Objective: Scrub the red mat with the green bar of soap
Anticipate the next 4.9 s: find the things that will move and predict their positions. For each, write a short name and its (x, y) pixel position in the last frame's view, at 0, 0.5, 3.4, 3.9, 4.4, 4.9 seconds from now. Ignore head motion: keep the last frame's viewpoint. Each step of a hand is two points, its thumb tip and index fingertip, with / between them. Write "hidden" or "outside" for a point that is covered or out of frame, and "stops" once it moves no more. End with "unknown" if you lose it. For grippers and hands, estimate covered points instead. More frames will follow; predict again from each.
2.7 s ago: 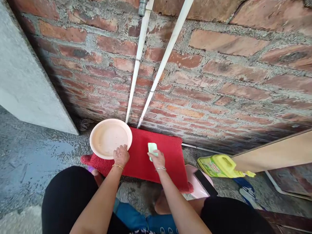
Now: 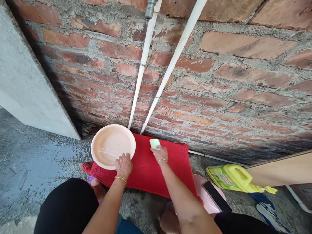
green bar of soap: (155, 144) (167, 147) (175, 173) (178, 177) (145, 175) (164, 178)
right hand: (152, 149)/(156, 149) (160, 147)/(163, 149) (172, 178)/(172, 172) (177, 184)/(175, 177) (144, 185)/(144, 175) (161, 185)/(163, 178)

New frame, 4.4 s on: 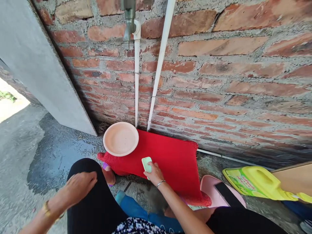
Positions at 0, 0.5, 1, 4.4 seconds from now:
green bar of soap: (147, 164) (165, 169) (132, 164) (166, 161)
right hand: (146, 171)/(147, 164) (162, 174)/(164, 169) (132, 173)/(133, 166) (157, 160)/(160, 158)

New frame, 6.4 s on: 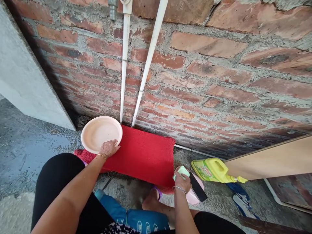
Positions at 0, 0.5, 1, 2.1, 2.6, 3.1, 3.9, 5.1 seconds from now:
green bar of soap: hidden (137, 148) (173, 155) (155, 143) (147, 137) (147, 134) hidden (150, 150)

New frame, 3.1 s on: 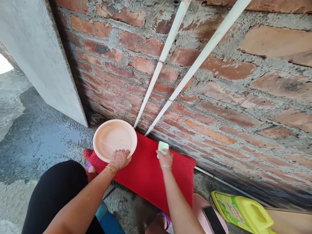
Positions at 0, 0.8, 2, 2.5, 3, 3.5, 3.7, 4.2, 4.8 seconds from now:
green bar of soap: (163, 149) hidden (165, 169) (135, 159) (154, 178) (128, 177) (170, 201) (139, 187) (173, 193)

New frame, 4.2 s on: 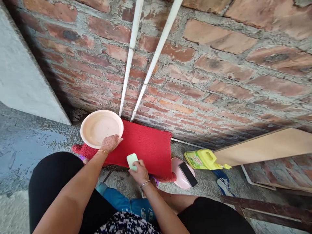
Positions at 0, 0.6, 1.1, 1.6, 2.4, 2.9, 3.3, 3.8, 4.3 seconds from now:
green bar of soap: (133, 162) (158, 158) (130, 149) (154, 152) (132, 151) (119, 150) (122, 148) (126, 145) (151, 148)
right hand: (132, 170)/(133, 166) (153, 160)/(156, 161) (128, 157)/(129, 153) (149, 154)/(152, 154) unknown

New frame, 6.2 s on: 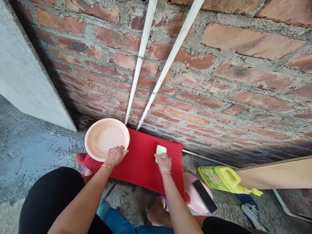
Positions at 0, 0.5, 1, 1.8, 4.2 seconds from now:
green bar of soap: (161, 153) (147, 145) (155, 144) (178, 153) (162, 161)
right hand: (155, 155)/(158, 155) (143, 148)/(146, 147) (145, 146)/(149, 145) (169, 151)/(172, 153) (163, 164)/(166, 163)

